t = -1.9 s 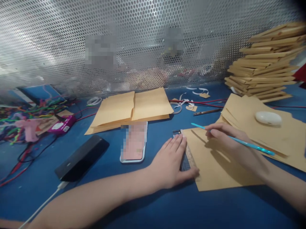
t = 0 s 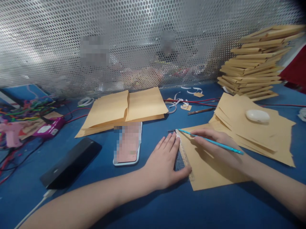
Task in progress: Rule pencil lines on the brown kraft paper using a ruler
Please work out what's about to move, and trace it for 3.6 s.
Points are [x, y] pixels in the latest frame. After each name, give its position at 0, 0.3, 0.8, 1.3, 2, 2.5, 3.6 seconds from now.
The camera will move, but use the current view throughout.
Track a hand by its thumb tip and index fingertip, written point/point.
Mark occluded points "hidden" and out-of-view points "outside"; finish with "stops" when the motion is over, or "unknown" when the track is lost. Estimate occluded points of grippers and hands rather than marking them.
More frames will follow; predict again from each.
turquoise pencil: [209, 141] [209, 143] [208, 144] [208, 143] [233, 141] [230, 143] [231, 148]
clear plastic ruler: [180, 154] [180, 154] [181, 155] [181, 155] [180, 155] [183, 166] [185, 166]
right hand: [194, 137]/[190, 136] [194, 139]/[189, 138] [195, 140]/[188, 138] [194, 139]/[188, 137] [214, 144]/[204, 143] [203, 147]/[205, 147] [203, 151]/[205, 150]

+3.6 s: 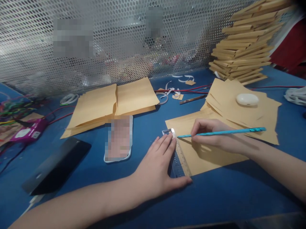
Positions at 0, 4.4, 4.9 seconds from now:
turquoise pencil: [221, 133] hidden [268, 163]
clear plastic ruler: [177, 155] [180, 151] [177, 145]
left hand: [194, 184]/[177, 138] [187, 174]/[180, 142] [192, 165]/[177, 132]

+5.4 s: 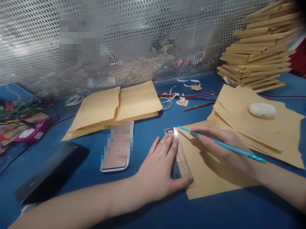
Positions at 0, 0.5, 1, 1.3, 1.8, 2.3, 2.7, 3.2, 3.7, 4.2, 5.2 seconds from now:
turquoise pencil: [220, 144] [215, 143] [213, 145] [213, 145] [215, 146] [215, 145] [213, 144] [214, 144] [220, 144] [242, 153] [221, 143]
right hand: [197, 136]/[190, 133] [195, 136]/[189, 133] [194, 139]/[187, 137] [195, 139]/[187, 135] [194, 140]/[188, 137] [194, 139]/[188, 137] [195, 139]/[187, 133] [195, 139]/[187, 134] [196, 139]/[191, 137] [216, 156]/[212, 161] [208, 141]/[207, 144]

